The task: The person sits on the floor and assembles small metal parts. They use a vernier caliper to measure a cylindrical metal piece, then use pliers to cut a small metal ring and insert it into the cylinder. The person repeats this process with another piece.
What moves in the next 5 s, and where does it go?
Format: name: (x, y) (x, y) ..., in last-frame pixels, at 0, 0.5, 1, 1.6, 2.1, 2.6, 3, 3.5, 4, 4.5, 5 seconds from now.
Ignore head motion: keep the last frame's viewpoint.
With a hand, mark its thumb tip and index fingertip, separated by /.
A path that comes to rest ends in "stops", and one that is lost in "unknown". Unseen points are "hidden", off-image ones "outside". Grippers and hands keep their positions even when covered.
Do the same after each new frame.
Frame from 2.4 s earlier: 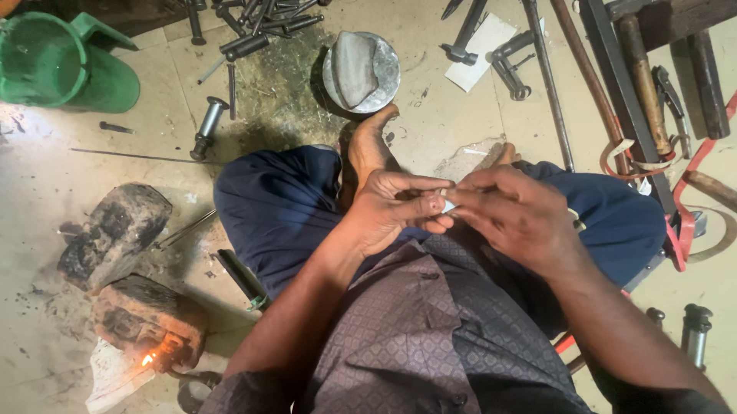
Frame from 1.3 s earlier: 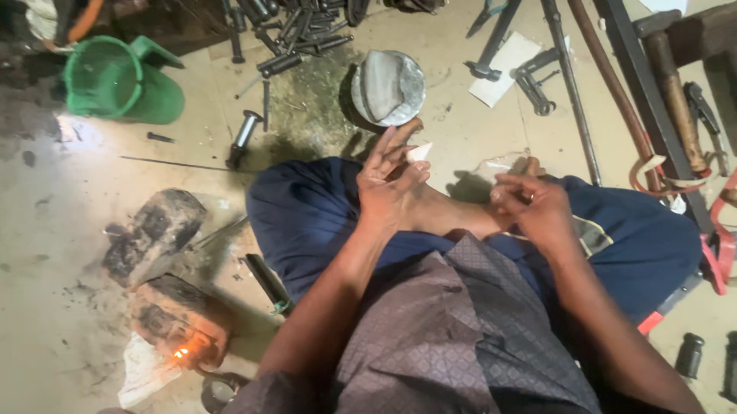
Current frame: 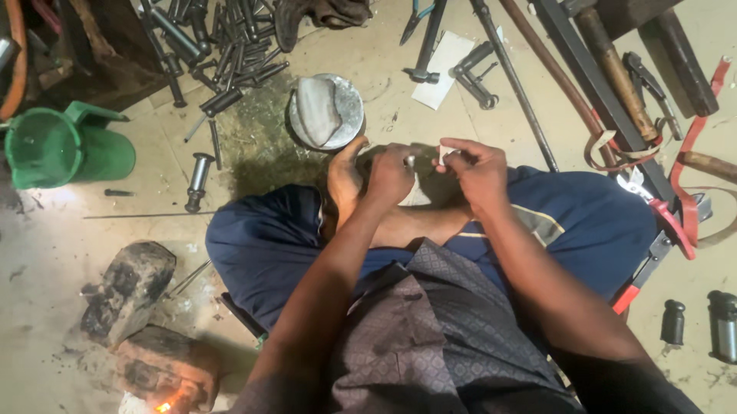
thin white sheet piece: (444, 153) (428, 162) (421, 162) (422, 168) (420, 168) (428, 159) (428, 162) (427, 160) (421, 161) (422, 159) (425, 165)
left hand: (409, 161)/(421, 143) (424, 158)/(428, 148) (403, 154)/(407, 146) (409, 163)/(413, 153) (418, 164)/(420, 153) (427, 173)/(421, 150) (423, 167)/(422, 164) (429, 174)/(429, 162) (422, 169)/(422, 156) (417, 163)/(415, 152) (419, 172)/(423, 159)
right hand: (447, 156)/(442, 142) (437, 158)/(441, 149) (437, 155)/(429, 156) (436, 155)/(429, 159) (428, 163)/(425, 162) (435, 160)/(430, 158) (432, 159)/(426, 160) (429, 165)/(428, 161) (427, 163)/(427, 152) stops

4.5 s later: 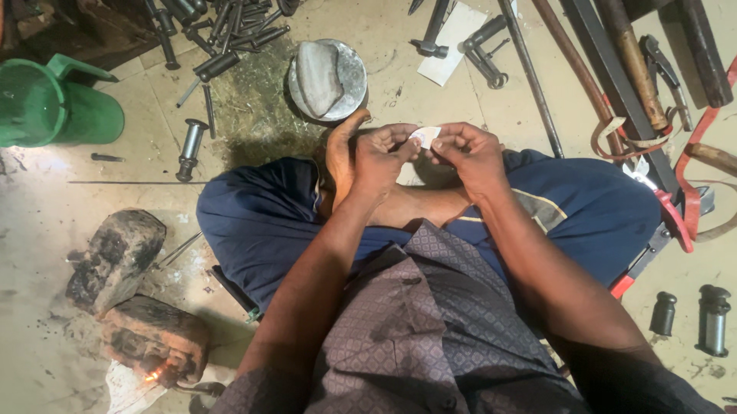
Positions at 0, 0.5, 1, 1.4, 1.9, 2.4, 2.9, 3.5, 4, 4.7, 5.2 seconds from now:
thin white sheet piece: (425, 137) (428, 142) (413, 143) (415, 145) (422, 131) (426, 136) (245, 139) (246, 124) (245, 125) (241, 133) (236, 142)
gray wedge-shaped stone: (319, 76) (319, 76) (319, 76) (319, 76) (319, 76) (319, 76) (314, 75) (320, 72) (397, 46) (397, 57) (387, 62)
left hand: (419, 140)/(418, 129) (421, 149)/(426, 136) (402, 144)/(406, 129) (410, 151)/(415, 144) (425, 142)/(426, 118) (418, 142)/(411, 134) (241, 146)/(240, 140) (244, 140)/(240, 133) (243, 137)/(239, 129) (244, 151)/(239, 143) (326, 142)/(324, 136)
right hand: (435, 141)/(434, 131) (433, 142)/(433, 131) (420, 145)/(420, 143) (423, 141)/(420, 144) (430, 138)/(428, 123) (436, 138)/(434, 126) (311, 122)/(336, 42) (322, 117)/(345, 43) (395, 83)/(430, 20) (405, 87)/(427, 46) outside

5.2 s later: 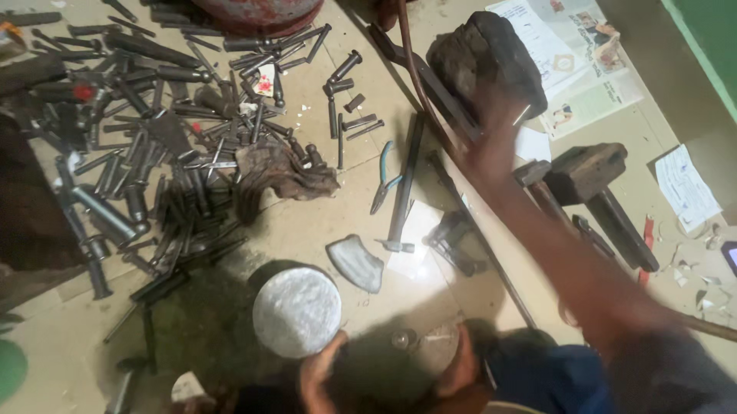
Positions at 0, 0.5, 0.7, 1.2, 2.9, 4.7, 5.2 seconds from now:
thin white sheet piece: (187, 388) (185, 395) (186, 394) (190, 394) (195, 390) (194, 393) (197, 374)
left hand: (297, 356)/(294, 348) (293, 345)/(293, 333) (274, 356)/(275, 342) (194, 413)/(193, 403) (193, 409)/(193, 405) (193, 402)/(195, 379) (199, 393)/(196, 387)
right hand: (480, 107)/(493, 74) (483, 39)/outside (463, 137)/(485, 101) (382, 296)/(393, 247) (439, 198)/(469, 161) outside (410, 149)/(412, 145)

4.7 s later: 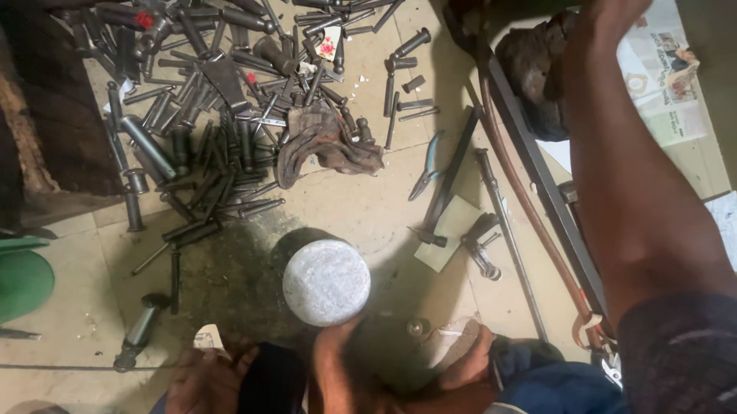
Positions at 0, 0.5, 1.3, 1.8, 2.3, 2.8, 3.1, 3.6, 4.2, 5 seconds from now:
thin white sheet piece: (208, 339) (216, 323) (323, 304) (328, 332) (329, 307) (332, 305) (332, 305) (323, 313) (312, 321) (340, 288)
steel spring dividers: (481, 256) (481, 256) (481, 256) (481, 256) (481, 256) (481, 256) (481, 256) (481, 256) (476, 264) (503, 300)
left hand: (207, 348)/(212, 326) (218, 341)/(216, 335) (314, 328)/(322, 297) (183, 389)/(289, 326) (301, 321)/(379, 324) (339, 354)/(357, 343) (264, 310)/(253, 285) (339, 287)/(330, 275) (300, 323)/(296, 303) (328, 286)/(326, 264)
right hand: outside (476, 143)/(478, 139) (414, 349)/(415, 333) (422, 343)/(416, 325) (363, 342)/(355, 315) (416, 328)/(401, 315) (430, 326)/(428, 316) (427, 336)/(423, 324) (473, 287)/(488, 270) (513, 317)/(524, 321)

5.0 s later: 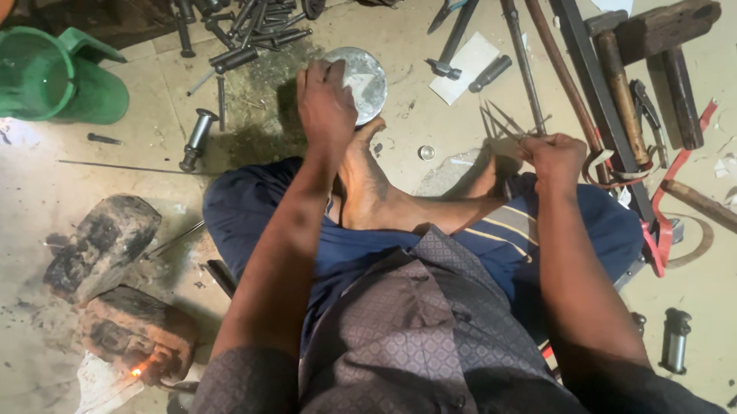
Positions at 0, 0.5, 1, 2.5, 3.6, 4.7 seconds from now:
steel spring dividers: (514, 128) (481, 150) (479, 147) (454, 164) stops
left hand: (349, 85)/(347, 59) (444, 147)/(438, 149) (437, 146)/(438, 139) (416, 161)/(422, 140) (411, 158)/(417, 139) (406, 150)/(411, 126)
right hand: (519, 124)/(529, 127) (506, 140)/(507, 124) (490, 142)/(489, 137) (475, 159)/(477, 168) (484, 157)/(476, 161) (479, 154)/(475, 168)

